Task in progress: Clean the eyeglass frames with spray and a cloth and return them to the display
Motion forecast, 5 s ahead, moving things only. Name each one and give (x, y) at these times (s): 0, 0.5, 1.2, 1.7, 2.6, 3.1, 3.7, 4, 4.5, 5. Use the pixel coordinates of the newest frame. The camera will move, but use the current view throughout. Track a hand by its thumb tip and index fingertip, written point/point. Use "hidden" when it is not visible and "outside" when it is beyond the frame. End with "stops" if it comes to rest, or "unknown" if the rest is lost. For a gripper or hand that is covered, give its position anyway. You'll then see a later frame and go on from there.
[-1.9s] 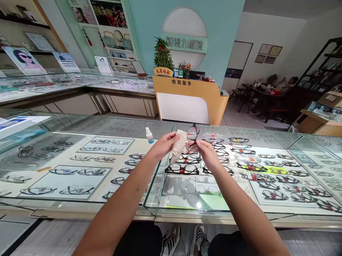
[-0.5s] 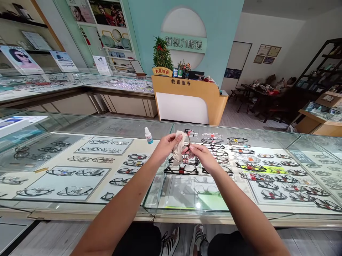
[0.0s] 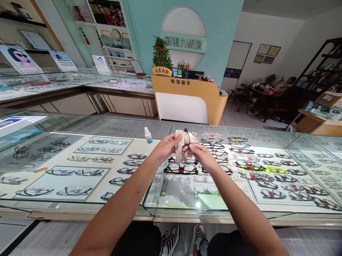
black eyeglasses with red tag: (188, 140) (187, 140) (187, 140) (186, 142) (188, 140) (188, 140) (194, 138) (197, 137) (194, 137) (194, 138)
beige cleaning cloth: (181, 144) (179, 145) (179, 147) (180, 147) (180, 146) (180, 147) (181, 146) (187, 152) (186, 155) (187, 153)
left hand: (183, 136)/(185, 138) (184, 142)/(184, 139) (183, 136)/(184, 140) (186, 139)/(185, 141) (189, 141)/(186, 138) (187, 141)/(186, 136) (182, 133)/(186, 138) (189, 139)/(192, 146) (194, 143)/(193, 147) (197, 147)/(195, 144)
right hand: (189, 145)/(183, 152) (189, 145)/(183, 151) (188, 146)/(182, 152) (187, 147)/(182, 156) (189, 145)/(183, 153) (189, 144)/(184, 152) (197, 139)/(190, 145) (201, 137)/(192, 140) (194, 140)/(189, 149) (196, 139)/(188, 143)

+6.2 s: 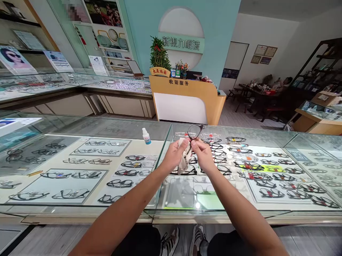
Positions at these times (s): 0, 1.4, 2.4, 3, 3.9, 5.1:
black eyeglasses with red tag: (193, 139) (193, 139) (200, 135) (192, 138) (185, 143) (188, 140)
beige cleaning cloth: (184, 155) (182, 150) (157, 137) (148, 156) stops
left hand: (189, 140)/(191, 141) (191, 149)/(192, 144) (160, 138)/(160, 140) (176, 136)/(178, 137) (177, 136)/(181, 132) (182, 137)/(188, 137)
right hand: (192, 141)/(194, 155) (194, 140)/(194, 153) (202, 137)/(196, 140) (200, 140)/(196, 148) (196, 146)/(191, 154) (197, 143)/(193, 150)

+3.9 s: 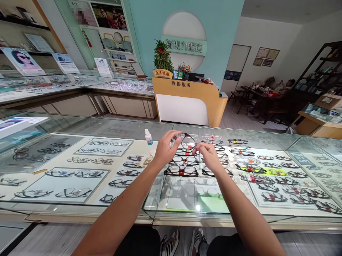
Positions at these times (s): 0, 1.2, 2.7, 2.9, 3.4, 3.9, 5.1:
black eyeglasses with red tag: (187, 144) (190, 142) (200, 140) (201, 137) (204, 135) (202, 136) (204, 134)
beige cleaning cloth: (149, 159) (149, 159) (149, 159) (149, 159) (149, 159) (149, 159) (162, 148)
left hand: (180, 137)/(183, 134) (185, 138)/(190, 138) (185, 137)/(188, 145) (185, 137)/(188, 146) (188, 142)/(191, 146) (187, 140)/(190, 142) (163, 154)/(160, 148)
right hand: (198, 147)/(193, 155) (199, 144)/(195, 151) (204, 140)/(198, 146) (206, 138)/(199, 142) (207, 137)/(201, 141) (204, 138)/(199, 141) (208, 137)/(206, 138)

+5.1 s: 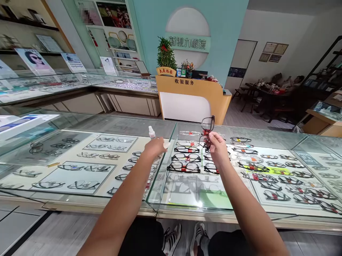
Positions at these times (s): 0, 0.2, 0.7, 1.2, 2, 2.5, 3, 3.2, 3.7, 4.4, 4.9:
black eyeglasses with red tag: (206, 132) (207, 132) (205, 133) (208, 132) (205, 134) (197, 143) (192, 132) (194, 133) (195, 135) (198, 133) (189, 136)
beige cleaning cloth: (165, 144) (166, 137) (199, 139) (196, 145) (167, 153) (151, 157) stops
left hand: (166, 151)/(163, 145) (170, 140)/(168, 137) (199, 145)/(199, 145) (195, 148)/(194, 150) (170, 148)/(165, 149) (194, 148)/(194, 132) (187, 137)/(179, 125) (188, 138)/(180, 126) (190, 140)/(183, 129) (189, 137)/(189, 140) (187, 135)/(184, 142)
right hand: (210, 134)/(209, 135) (209, 134)/(208, 134) (205, 136)/(205, 137) (211, 133)/(209, 135) (207, 136)/(208, 137) (201, 144)/(199, 147) (215, 132)/(214, 129) (213, 131)/(209, 131) (211, 132)/(207, 133) (208, 135)/(205, 132) (192, 149)/(189, 138)

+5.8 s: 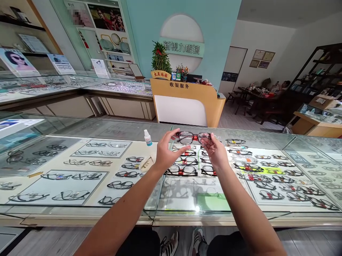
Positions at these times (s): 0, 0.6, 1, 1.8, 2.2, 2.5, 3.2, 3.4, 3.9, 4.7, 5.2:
black eyeglasses with red tag: (194, 138) (189, 135) (189, 134) (193, 107) (193, 106) (194, 107) (196, 107) (196, 108) (195, 108) (194, 106) (184, 103)
left hand: (189, 146)/(179, 130) (183, 143)/(171, 128) (182, 142)/(170, 126) (185, 114)/(173, 97) (188, 116)/(172, 97) (189, 117)/(173, 97) (187, 117)/(175, 98) (188, 117)/(174, 98) (188, 117)/(175, 99) (183, 111)/(175, 92) (183, 104)/(182, 112)
right hand: (211, 133)/(205, 136) (199, 140)/(203, 129) (197, 142)/(204, 129) (204, 117)/(213, 102) (207, 116)/(212, 103) (207, 117)/(213, 103) (207, 117)/(218, 101) (208, 116)/(215, 101) (207, 118)/(210, 102) (201, 117)/(207, 104) (186, 119)/(191, 109)

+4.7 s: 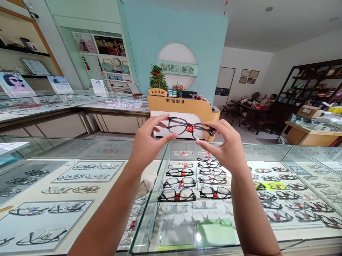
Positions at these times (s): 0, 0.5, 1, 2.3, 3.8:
black eyeglasses with red tag: (190, 128) (179, 125) (177, 135) hidden hidden
clear eyeglasses with red tag: (183, 153) (183, 153) (183, 153) (183, 153) (187, 161)
left hand: (178, 134)/(170, 115) (178, 127)/(178, 133) (177, 133)/(176, 138) (183, 155)/(185, 158) (184, 164)/(183, 162)
right hand: (197, 140)/(202, 126) (182, 140)/(186, 131) (180, 145)/(186, 130) (198, 129)/(205, 146) (187, 167)/(189, 168)

